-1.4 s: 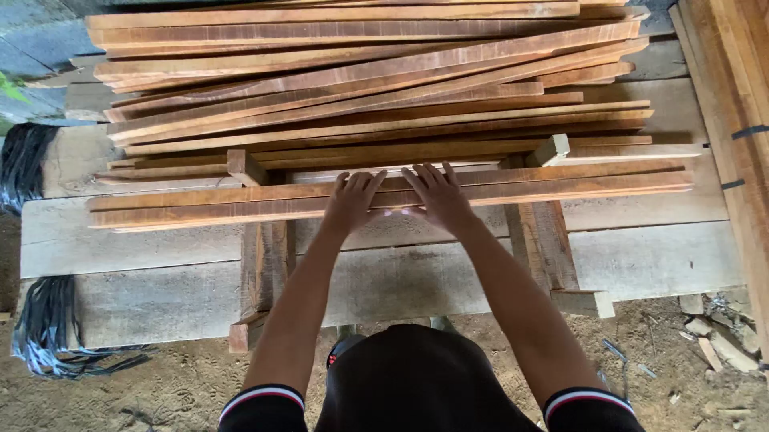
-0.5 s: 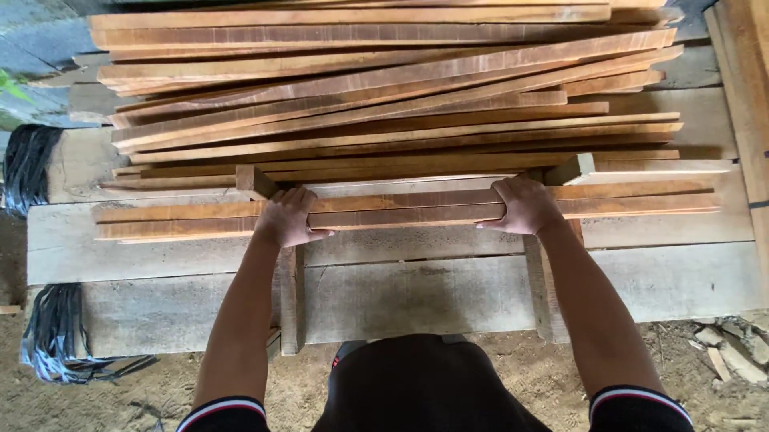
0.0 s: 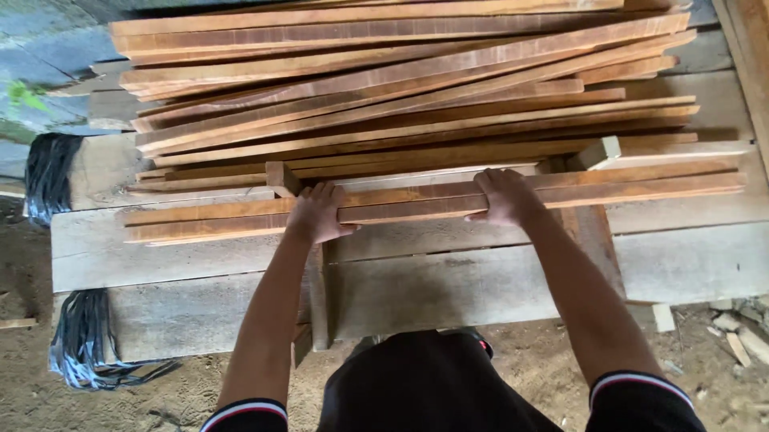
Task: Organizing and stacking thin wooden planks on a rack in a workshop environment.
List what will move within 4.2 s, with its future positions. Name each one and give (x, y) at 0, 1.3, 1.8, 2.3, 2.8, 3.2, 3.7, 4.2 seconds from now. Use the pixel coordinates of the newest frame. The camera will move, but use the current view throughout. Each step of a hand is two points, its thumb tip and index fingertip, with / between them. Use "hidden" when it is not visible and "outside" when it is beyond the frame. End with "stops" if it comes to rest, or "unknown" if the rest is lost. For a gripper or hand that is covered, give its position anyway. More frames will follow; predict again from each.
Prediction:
bunch of thin wooden planks: (427, 203) (445, 205) (453, 200) (448, 201) (452, 202) (444, 204) (437, 200) (430, 202)
left hand: (353, 231)/(339, 196) (406, 229)/(398, 195) (387, 229)/(379, 191) (385, 230)/(372, 195) (386, 228)/(373, 192) (387, 226)/(373, 194) (357, 195)/(346, 199) (350, 188)/(342, 201)
right hand: (472, 220)/(478, 181) (475, 223)/(484, 185) (478, 218)/(486, 182) (475, 221)/(484, 180) (517, 212)/(524, 171) (518, 216)/(527, 178) (523, 185)/(528, 185) (529, 173)/(532, 188)

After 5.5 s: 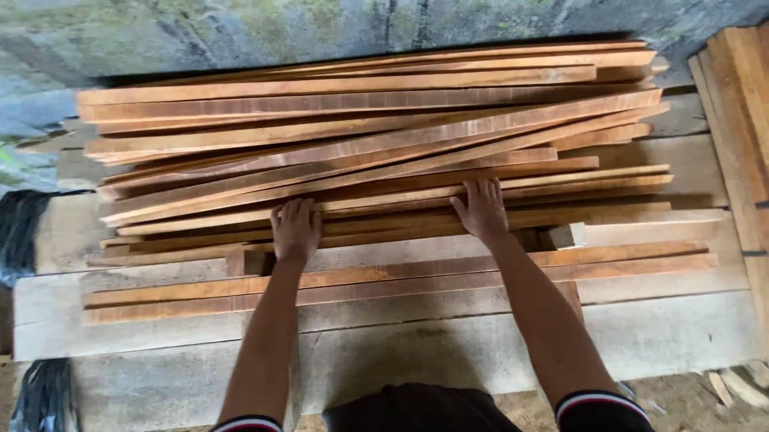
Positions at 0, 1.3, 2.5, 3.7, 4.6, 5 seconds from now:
thin orange-brown wooden plank: (387, 158) (387, 158) (387, 158) (383, 179) (373, 179) (397, 235)
thin wooden plank with chipped edge: (387, 140) (387, 140) (381, 149) (366, 204) stops
left hand: (318, 214)/(311, 202) (323, 221)/(304, 207) (320, 191)/(306, 172) (312, 200)/(300, 185) (289, 178)/(287, 169) (293, 243)/(288, 226)
right hand: (451, 198)/(466, 183) (445, 209)/(464, 191) (447, 170)/(461, 138) (445, 173)/(461, 158) (480, 175)/(496, 162) (490, 244)/(496, 218)

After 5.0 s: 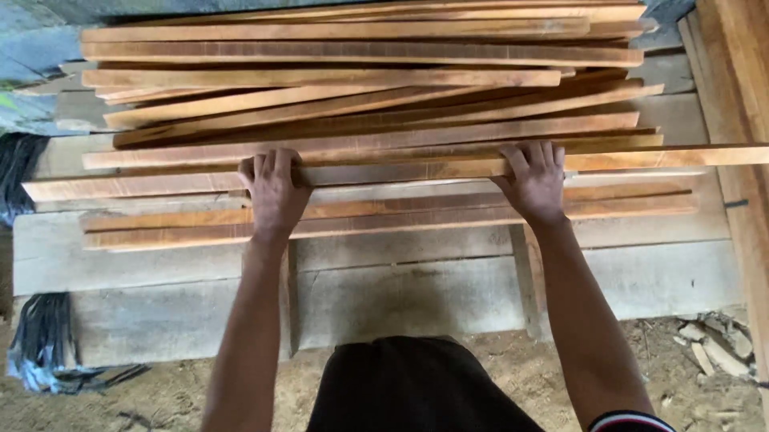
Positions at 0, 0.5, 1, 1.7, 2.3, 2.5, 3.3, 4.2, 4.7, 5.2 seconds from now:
thin orange-brown wooden plank: (402, 172) (403, 235) (409, 256) (398, 256) (399, 250) (399, 247) (398, 248) (397, 240) (400, 245) (403, 238)
left hand: (300, 183)/(296, 162) (320, 251)/(314, 233) (334, 271)/(327, 255) (350, 268)/(323, 245) (351, 251)/(338, 250) (357, 251)/(335, 244) (358, 259)/(337, 242) (340, 248)/(336, 252) (338, 249)/(339, 255) (332, 269)/(337, 242)
right hand: (493, 182)/(499, 150) (475, 234)/(487, 219) (470, 260)/(476, 240) (457, 259)/(474, 234) (455, 252)/(474, 227) (457, 242)/(474, 225) (460, 249)/(476, 230) (467, 241)/(474, 235) (465, 245)/(475, 238) (472, 253)/(477, 234)

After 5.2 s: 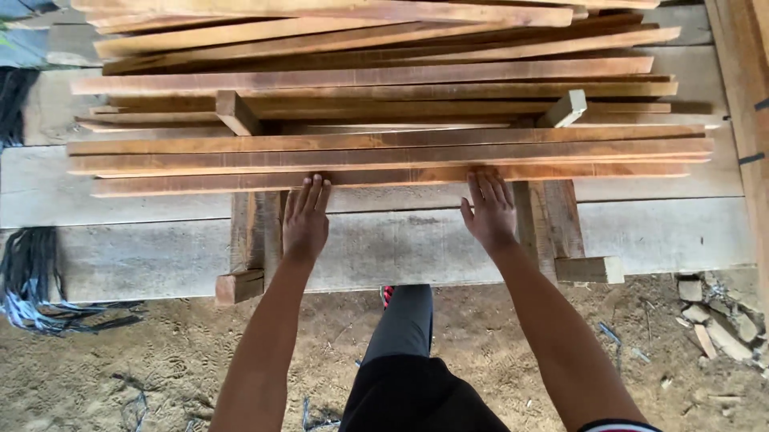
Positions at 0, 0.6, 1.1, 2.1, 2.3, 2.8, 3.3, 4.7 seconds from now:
left hand: (321, 214)/(326, 181) (345, 174)/(327, 125) (349, 157)/(327, 141) (326, 115)/(316, 145) (325, 113)/(317, 144) (325, 119)/(318, 137) (317, 108)/(311, 131) (291, 84)/(284, 62)
right hand: (466, 198)/(471, 173) (454, 167)/(468, 124) (458, 167)/(471, 135) (465, 126)/(482, 144) (465, 125)/(483, 144) (466, 126)/(482, 143) (462, 110)/(476, 123) (481, 98)/(501, 61)

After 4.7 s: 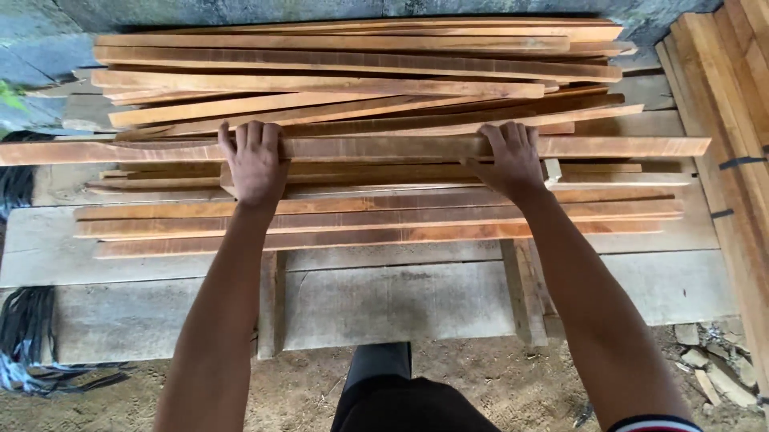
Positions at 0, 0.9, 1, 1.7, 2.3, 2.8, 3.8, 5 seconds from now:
thin wooden plank with chipped edge: (361, 149) (381, 265) (381, 265) (381, 261) (379, 264) (372, 262) (391, 261) (386, 264)
left hand: (282, 150)/(275, 132) (315, 281)/(309, 266) (316, 281)/(309, 267) (325, 281)/(309, 256) (336, 284)/(317, 263) (336, 278)/(321, 256) (339, 282)/(318, 257) (308, 284)/(305, 266)
right hand: (465, 163)/(483, 131) (464, 274)/(471, 253) (453, 282)/(472, 260) (451, 272)/(471, 257) (449, 271)/(468, 254) (448, 269)/(468, 250) (451, 268)/(471, 246) (476, 273)/(483, 248)

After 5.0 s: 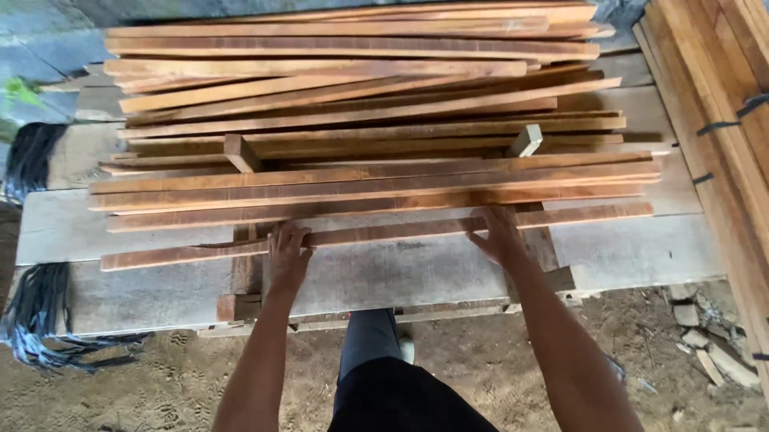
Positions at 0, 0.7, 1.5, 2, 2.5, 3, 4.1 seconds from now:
thin wooden plank with chipped edge: (384, 232) (386, 216) (388, 204) (391, 213) (382, 207) stops
left hand: (312, 251)/(310, 232) (312, 230)/(306, 216) (312, 226)/(305, 206) (312, 229)/(291, 219) (311, 225)/(306, 211) (313, 224)/(306, 202) (324, 220)/(307, 203)
right hand: (468, 237)/(474, 215) (471, 218)/(475, 206) (475, 206)/(479, 191) (468, 213)/(487, 199) (465, 210)/(472, 199) (461, 202)/(469, 190) (469, 215)/(484, 175)

